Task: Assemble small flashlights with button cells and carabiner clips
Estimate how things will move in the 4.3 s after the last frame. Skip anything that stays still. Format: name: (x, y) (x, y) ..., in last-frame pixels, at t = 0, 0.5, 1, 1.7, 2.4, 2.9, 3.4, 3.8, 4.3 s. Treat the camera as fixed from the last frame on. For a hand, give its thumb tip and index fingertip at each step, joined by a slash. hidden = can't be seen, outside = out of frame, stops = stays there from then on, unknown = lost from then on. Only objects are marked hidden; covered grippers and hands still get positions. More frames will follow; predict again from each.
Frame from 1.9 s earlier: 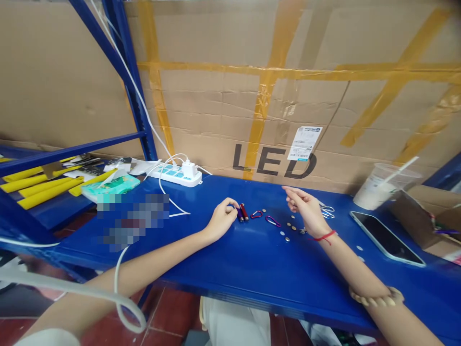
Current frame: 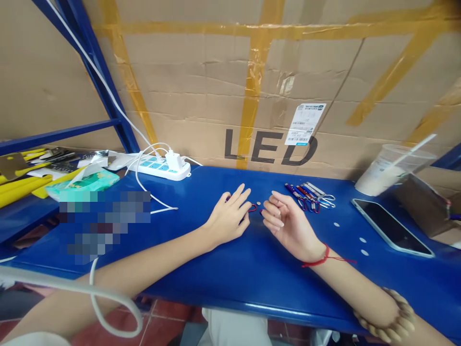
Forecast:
red mini flashlight body: (235, 205) (235, 205) (235, 205) (237, 199) (226, 201) (226, 199) (229, 202) (225, 200) (225, 199)
left hand: (247, 213)/(251, 208) (238, 204)/(232, 196) (240, 210)/(236, 201) (243, 210)/(242, 190) (236, 197)/(242, 195) (236, 194)/(239, 189) (240, 203)/(245, 202) (234, 199)/(240, 200) (234, 198)/(239, 200)
right hand: (272, 191)/(280, 207) (278, 185)/(287, 197) (279, 183)/(282, 193) (295, 176)/(292, 183) (277, 184)/(273, 190) (266, 201)/(261, 200) (261, 205)/(259, 205) (259, 206)/(256, 203) (261, 200)/(257, 203)

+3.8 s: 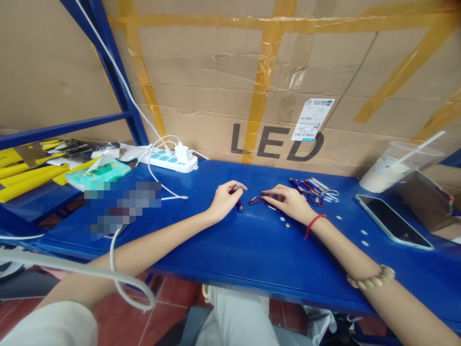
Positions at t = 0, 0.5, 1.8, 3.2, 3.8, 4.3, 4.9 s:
red mini flashlight body: (233, 190) (233, 189) (244, 198) (242, 200) (234, 190) (234, 191) (239, 195)
silver button cell: (261, 197) (263, 194) (255, 197) (248, 201) hidden hidden hidden
silver button cell: hidden hidden hidden hidden hidden (284, 204) (277, 193)
left hand: (241, 190)/(247, 191) (241, 189)/(246, 191) (255, 199)/(245, 207) (250, 202)/(243, 206) (243, 190)/(235, 195) (244, 191)/(235, 197) (249, 197)/(239, 200)
right hand: (264, 198)/(261, 195) (267, 192)/(262, 195) (257, 195)/(254, 195) (253, 208)/(250, 202) (290, 195)/(290, 192) (283, 204)/(282, 202) (277, 193)/(278, 194)

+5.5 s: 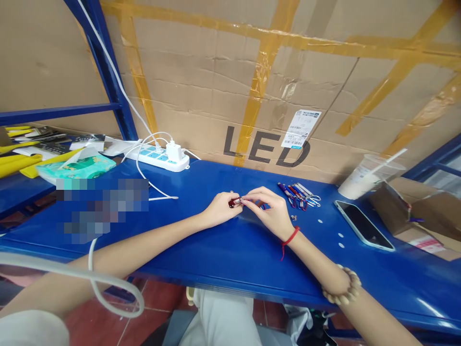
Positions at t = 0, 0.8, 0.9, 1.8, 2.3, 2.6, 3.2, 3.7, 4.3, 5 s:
red mini flashlight body: (233, 203) (220, 188) (221, 188) (229, 196) stops
small metal flashlight end cap: hidden hidden hidden hidden hidden hidden hidden hidden (279, 214) (267, 204)
left hand: (240, 205)/(232, 206) (229, 189)/(222, 193) (230, 190)/(225, 192) (236, 199)/(231, 198) (238, 201)/(236, 202) (238, 199)/(236, 201) stops
right hand: (245, 201)/(241, 201) (249, 197)/(249, 189) (245, 202)/(245, 192) (241, 209)/(240, 204) (240, 210)/(242, 209) (248, 197)/(245, 197) (245, 202)/(235, 195) (267, 200)/(272, 202) (280, 214)/(292, 218) (268, 204)/(265, 203)

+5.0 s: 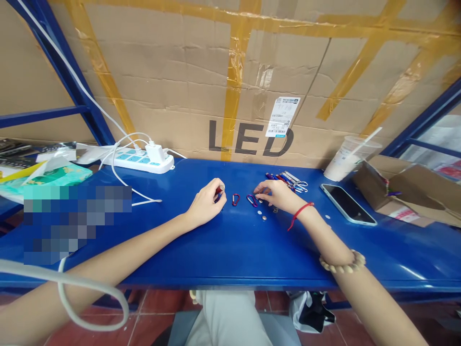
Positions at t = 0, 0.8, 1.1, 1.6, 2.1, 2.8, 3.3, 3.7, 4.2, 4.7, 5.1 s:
red mini flashlight body: (218, 195) (229, 196) (229, 198) (231, 204) (231, 203) (232, 199) (234, 198) (230, 193) (232, 194) (233, 195) (233, 199)
small metal flashlight end cap: (256, 196) (233, 193) (233, 194) (236, 202) (236, 202) (237, 197) (240, 196) (242, 185) (242, 183) (240, 193) (239, 196)
left hand: (224, 194)/(221, 194) (232, 199)/(230, 202) (233, 199)/(231, 203) (233, 207)/(236, 204) (232, 205)/(234, 202) (234, 202)/(240, 199) (235, 200)/(244, 191) (232, 196)/(237, 191) (232, 196)/(238, 195) (232, 196)/(238, 194) (232, 200)/(240, 196)
right hand: (257, 195)/(254, 195) (236, 191)/(236, 188) (235, 194)/(236, 189) (235, 200)/(238, 204) (236, 201)/(239, 205) (233, 201)/(242, 205) (235, 198)/(241, 207) (243, 184)/(241, 189) (242, 185)/(245, 187) (245, 191)/(243, 194) (236, 196)/(240, 201)

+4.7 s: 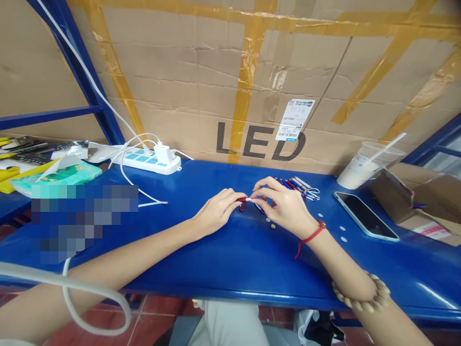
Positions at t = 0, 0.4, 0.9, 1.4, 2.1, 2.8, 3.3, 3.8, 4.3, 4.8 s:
red mini flashlight body: (241, 200) (241, 205) (240, 198) (239, 202) (237, 205) (238, 200) (234, 203) (232, 206) (235, 207) (236, 203)
small metal flashlight end cap: (249, 199) (247, 202) (246, 196) (246, 202) (244, 205) (246, 198) (246, 202) (243, 207) (244, 206) (247, 201)
left hand: (240, 202)/(247, 199) (240, 206)/(249, 202) (237, 199)/(245, 196) (238, 202)/(245, 205) (237, 206)/(239, 211) (239, 201)/(248, 200) (239, 202)/(243, 204) (237, 207)/(237, 211) (238, 208)/(239, 212) (242, 205)/(247, 200)
right hand: (254, 197)/(252, 200) (245, 202)/(248, 207) (246, 196)/(249, 195) (247, 201)/(247, 203) (243, 204)/(251, 214) (245, 198)/(249, 206) (254, 200)/(248, 202) (244, 204)/(247, 208) (243, 203)/(247, 212) (246, 199)/(249, 210)

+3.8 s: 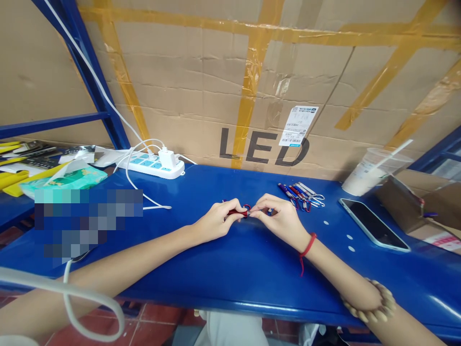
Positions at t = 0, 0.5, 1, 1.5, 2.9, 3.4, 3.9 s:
red mini flashlight body: (236, 212) (239, 214) (240, 210) (241, 207) (239, 212) (239, 212) (231, 200)
small metal flashlight end cap: (247, 213) (248, 213) (251, 208) (252, 204) hidden hidden hidden
left hand: (241, 213)/(241, 217) (242, 214)/(244, 219) (246, 212)/(251, 207) (245, 210)/(253, 204) (246, 213)/(252, 208) (246, 214)/(252, 209) (238, 200)/(243, 197)
right hand: (248, 211)/(251, 215) (248, 210)/(251, 218) (250, 206)/(253, 217) (252, 200)/(252, 213) unknown

